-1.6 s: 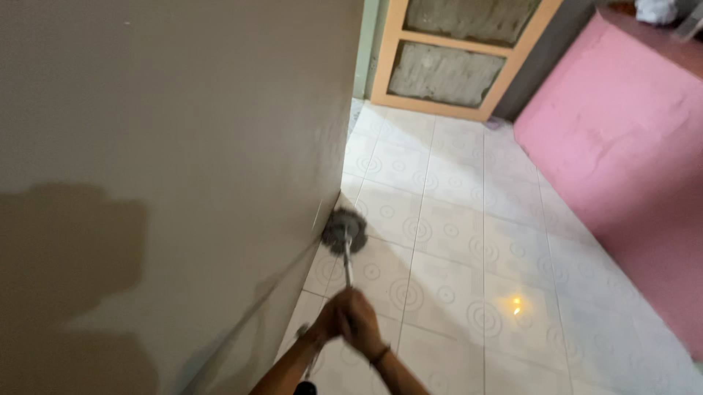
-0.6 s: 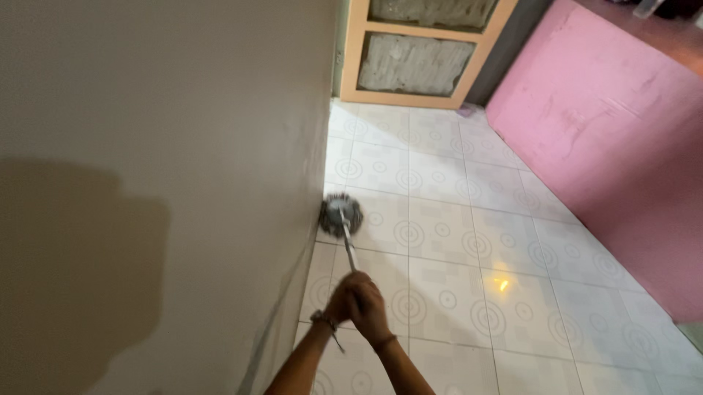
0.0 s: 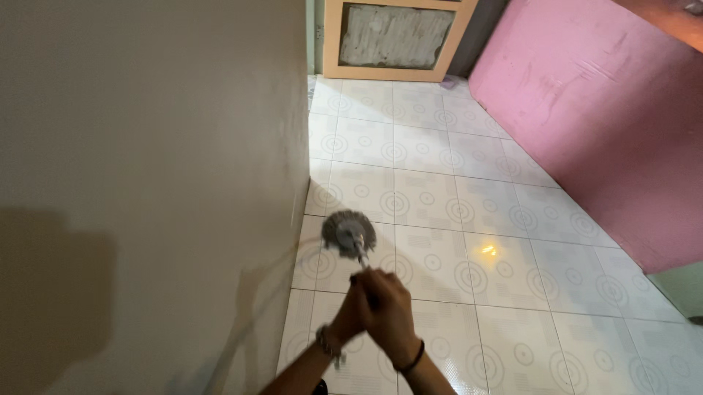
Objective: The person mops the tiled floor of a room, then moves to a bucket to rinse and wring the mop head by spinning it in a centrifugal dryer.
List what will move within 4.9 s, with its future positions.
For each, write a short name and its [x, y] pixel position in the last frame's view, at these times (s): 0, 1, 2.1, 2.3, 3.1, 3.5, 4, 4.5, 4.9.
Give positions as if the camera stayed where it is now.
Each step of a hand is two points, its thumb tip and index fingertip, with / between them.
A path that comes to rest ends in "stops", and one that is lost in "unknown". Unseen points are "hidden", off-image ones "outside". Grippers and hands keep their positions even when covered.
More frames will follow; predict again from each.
spin mop with gray round head: [354, 240] [390, 264] [369, 234] [372, 226] [414, 248] [433, 323] [439, 238] [457, 262] [482, 261]
left hand: [387, 295]/[388, 282] [456, 312]/[449, 308] [433, 253]/[427, 251] [410, 254]/[405, 258] [472, 293]/[472, 279] [467, 372]/[467, 356] [415, 303]/[420, 290] [447, 296]/[473, 291] [447, 323]/[448, 322]
right hand: [358, 286]/[356, 280] [442, 300]/[441, 294] [411, 228]/[413, 239] [393, 246]/[396, 254] [451, 276]/[455, 279] [423, 366]/[431, 377] [382, 291]/[387, 290] [418, 289]/[426, 296] [416, 311]/[424, 312]

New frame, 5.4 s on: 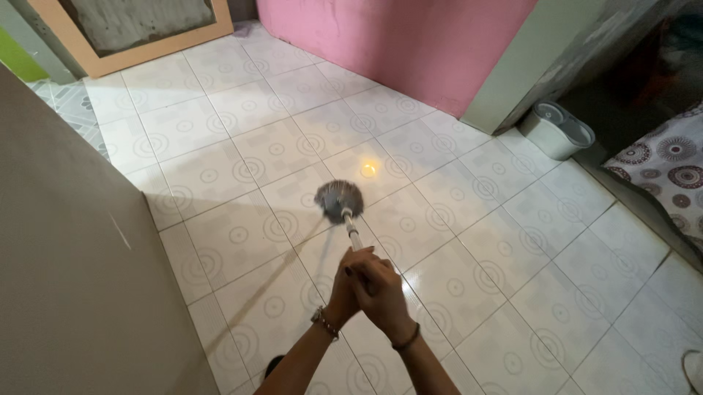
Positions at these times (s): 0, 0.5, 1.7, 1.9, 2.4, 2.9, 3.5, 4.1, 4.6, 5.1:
spin mop with gray round head: [346, 212] [353, 193] [377, 95] [373, 93] [384, 111] [334, 81] [325, 59] [336, 74] [355, 118] [320, 104]
left hand: [383, 274]/[378, 266] [395, 261]/[388, 261] [417, 150]/[410, 150] [418, 139]/[413, 139] [427, 132]/[423, 128] [369, 126]/[369, 119] [373, 94]/[370, 94] [382, 123]/[379, 117] [438, 129]/[431, 134] [386, 143]/[382, 143]
right hand: [348, 273]/[351, 269] [382, 254]/[379, 258] [400, 143]/[401, 143] [408, 129]/[407, 129] [421, 111]/[420, 113] [359, 102]/[360, 102] [359, 73]/[359, 76] [377, 99]/[377, 99] [436, 107]/[433, 117] [385, 127]/[383, 133]

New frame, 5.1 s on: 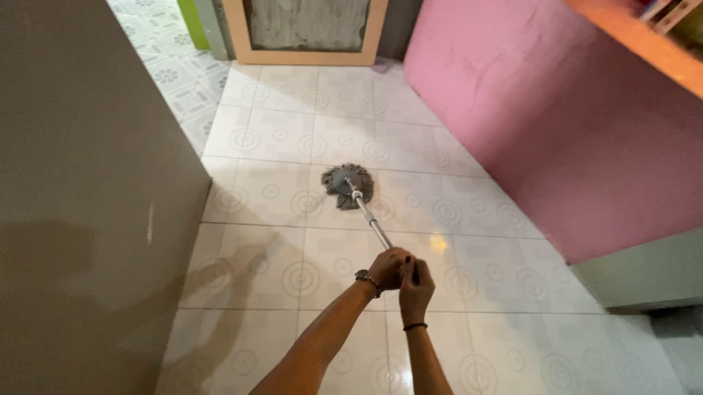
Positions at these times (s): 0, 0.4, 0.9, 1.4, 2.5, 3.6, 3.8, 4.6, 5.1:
spin mop with gray round head: [356, 195] [288, 229] [264, 166] [218, 210] [205, 162] [178, 123] [166, 113] [140, 123] [140, 154]
left hand: [413, 271]/[408, 268] [375, 292]/[368, 290] [323, 226]/[320, 226] [311, 252]/[304, 255] [276, 221]/[270, 214] [255, 172]/[251, 161] [225, 163]/[225, 152] [189, 196]/[191, 185] [198, 222]/[188, 187]
right hand: [408, 260]/[404, 265] [363, 280]/[354, 281] [307, 220]/[305, 222] [289, 242]/[284, 244] [242, 217]/[239, 216] [234, 157]/[234, 156] [204, 151]/[206, 148] [130, 186]/[126, 179] [160, 198]/[161, 192]

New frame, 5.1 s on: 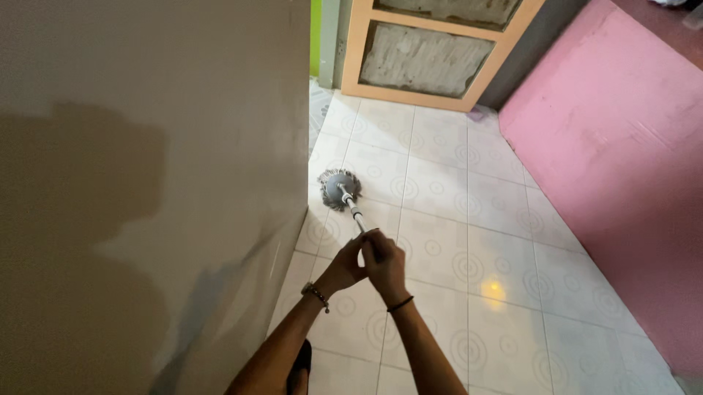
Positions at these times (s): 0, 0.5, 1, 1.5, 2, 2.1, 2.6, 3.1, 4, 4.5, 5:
spin mop with gray round head: [345, 196] [363, 222] [358, 157] [374, 139] [395, 84] [396, 81] [384, 105] [361, 95] [340, 116] [378, 110] [368, 72]
left hand: [375, 266]/[373, 231] [397, 285]/[396, 280] [384, 213]/[383, 204] [409, 195]/[404, 192] [423, 134]/[423, 129] [430, 128]/[429, 124] [413, 159]/[413, 155] [401, 154]/[400, 148] [377, 157]/[375, 155] [404, 134]/[401, 135] [393, 110]/[391, 107]
right hand: [365, 242]/[366, 236] [374, 281]/[377, 284] [365, 195]/[366, 195] [394, 169]/[394, 174] [417, 116]/[418, 118] [422, 111]/[423, 114] [401, 142]/[405, 148] [393, 134]/[394, 138] [366, 148]/[364, 148] [396, 98]/[393, 104] [382, 99]/[385, 100]

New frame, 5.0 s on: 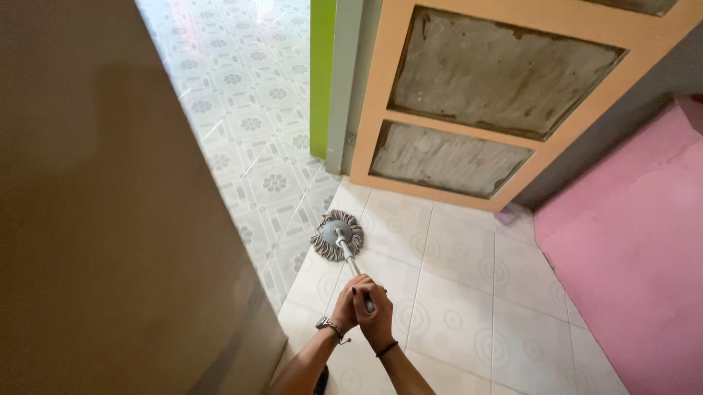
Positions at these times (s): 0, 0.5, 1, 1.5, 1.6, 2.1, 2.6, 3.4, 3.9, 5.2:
spin mop with gray round head: [341, 240] [336, 178] [340, 177] [328, 219] [322, 222] [311, 170] [324, 195] [355, 203] [376, 188] [417, 212]
left hand: [375, 297]/[372, 293] [373, 222]/[370, 220] [357, 218]/[355, 218] [412, 258]/[409, 251] [398, 268]/[397, 261] [344, 221]/[342, 218] [349, 249]/[348, 253] [368, 249]/[374, 255] [388, 250]/[384, 246] [418, 262]/[419, 261]
right hand: [356, 293]/[360, 293] [358, 203]/[359, 201] [339, 211]/[342, 210] [407, 247]/[403, 250] [390, 264]/[387, 268] [329, 214]/[328, 210] [320, 244]/[321, 242] [346, 237]/[347, 231] [363, 243]/[363, 238] [399, 237]/[400, 236]

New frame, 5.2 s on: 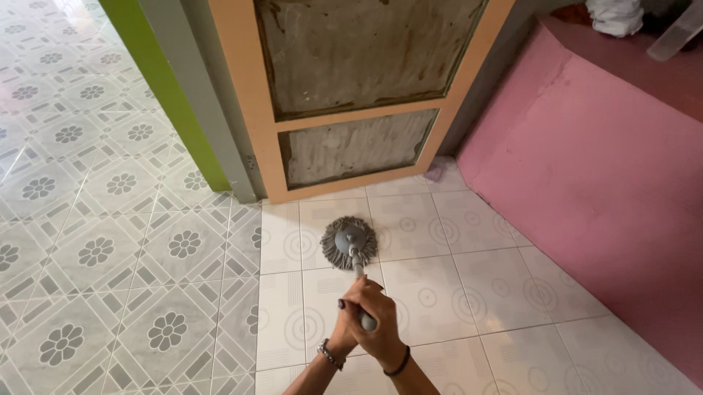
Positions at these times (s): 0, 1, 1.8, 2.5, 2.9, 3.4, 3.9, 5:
spin mop with gray round head: [354, 250] [391, 255] [437, 223] [414, 169] [409, 180] [419, 204] [454, 288] [537, 310]
left hand: [376, 295]/[378, 293] [418, 312]/[419, 307] [444, 273]/[443, 267] [405, 234]/[398, 235] [402, 217]/[408, 226] [402, 263]/[411, 268] [454, 359]/[449, 352] outside/[505, 385]
right hand: [345, 306]/[346, 306] [392, 305]/[390, 304] [431, 266]/[436, 256] [392, 194]/[393, 199] [387, 193]/[384, 199] [378, 255]/[382, 268] [423, 355]/[428, 371] [462, 391]/outside

